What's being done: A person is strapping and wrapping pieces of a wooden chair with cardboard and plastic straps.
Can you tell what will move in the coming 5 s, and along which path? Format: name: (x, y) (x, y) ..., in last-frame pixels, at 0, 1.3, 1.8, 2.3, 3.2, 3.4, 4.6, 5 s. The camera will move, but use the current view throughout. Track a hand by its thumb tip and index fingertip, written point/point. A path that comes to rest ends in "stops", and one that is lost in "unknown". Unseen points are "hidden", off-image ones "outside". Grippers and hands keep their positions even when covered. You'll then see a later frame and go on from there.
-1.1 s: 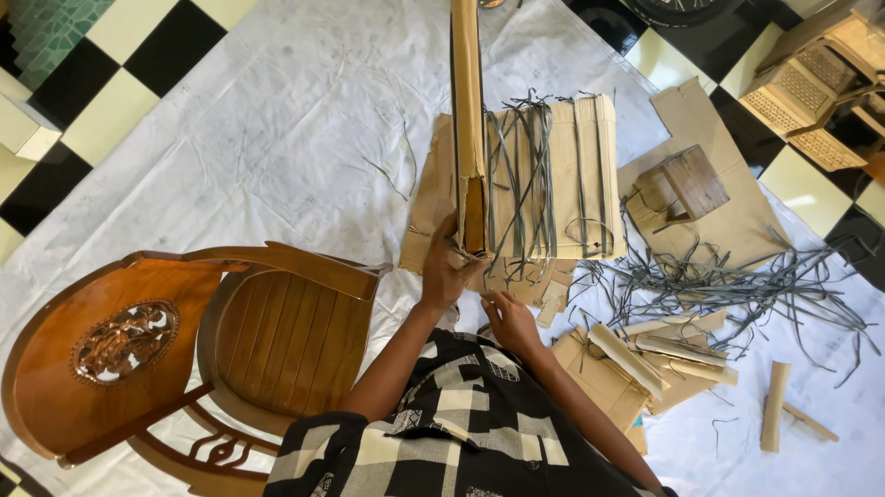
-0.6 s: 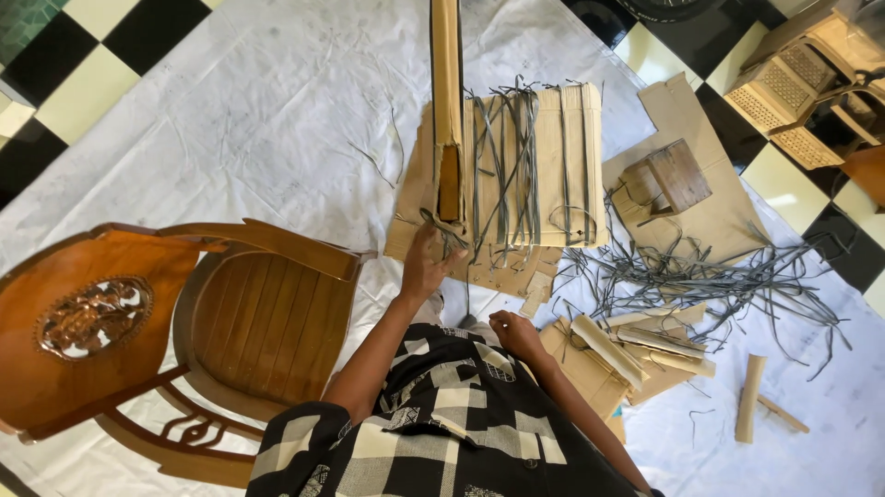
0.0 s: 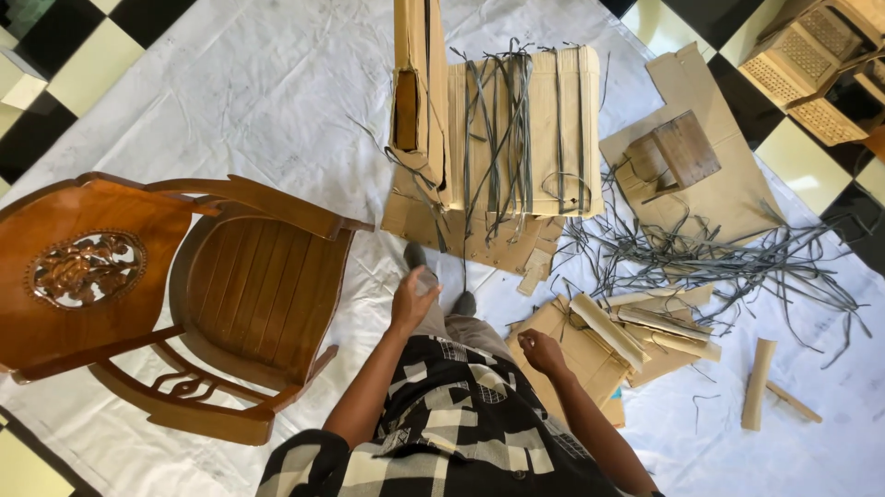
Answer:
long gray plastic strap: (494, 156) (494, 156) (508, 170) (506, 186) (513, 182) (508, 191) (545, 157) (535, 141)
left hand: (443, 287)/(425, 267) (437, 217)/(426, 211) (430, 205)/(419, 196) (493, 187)/(440, 137) (468, 162)/(440, 141) (424, 175)/(426, 162) (439, 217)/(440, 217) (386, 151)/(353, 119)
right hand: (520, 339)/(519, 335) (488, 155)/(490, 145) (498, 149)/(501, 131) (506, 148)/(511, 136) (507, 145)/(511, 128) (504, 139)/(499, 127) (548, 89)/(540, 91) (523, 39)/(509, 32)

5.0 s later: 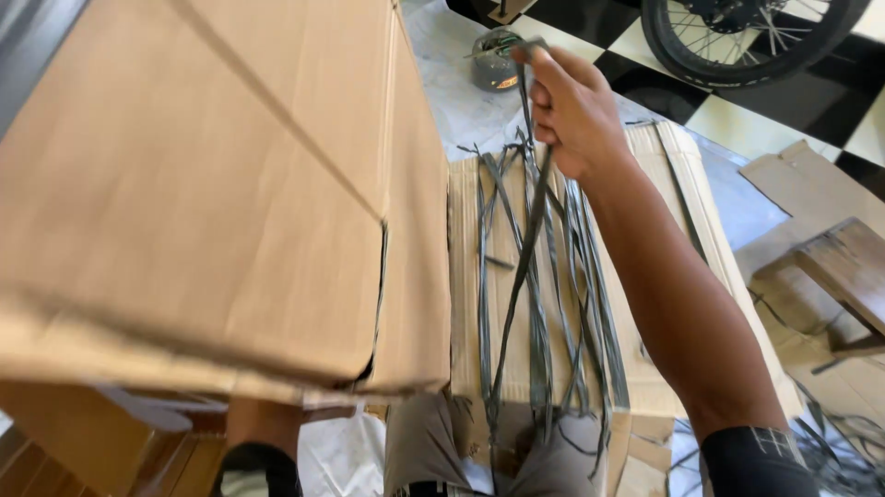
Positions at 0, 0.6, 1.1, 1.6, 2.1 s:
long gray plastic strap: (543, 173) (495, 179) (573, 184) (613, 149) (495, 114)
left hand: (330, 234)/(296, 190) (307, 190)/(282, 162) (204, 126)/(187, 98) (217, 76)/(250, 72) (220, 70)/(221, 66)
right hand: (534, 55)/(512, 53) (387, 63)/(383, 81) (504, 18)/(519, 73) (588, 70)/(529, 2) (391, 36)/(417, 65)

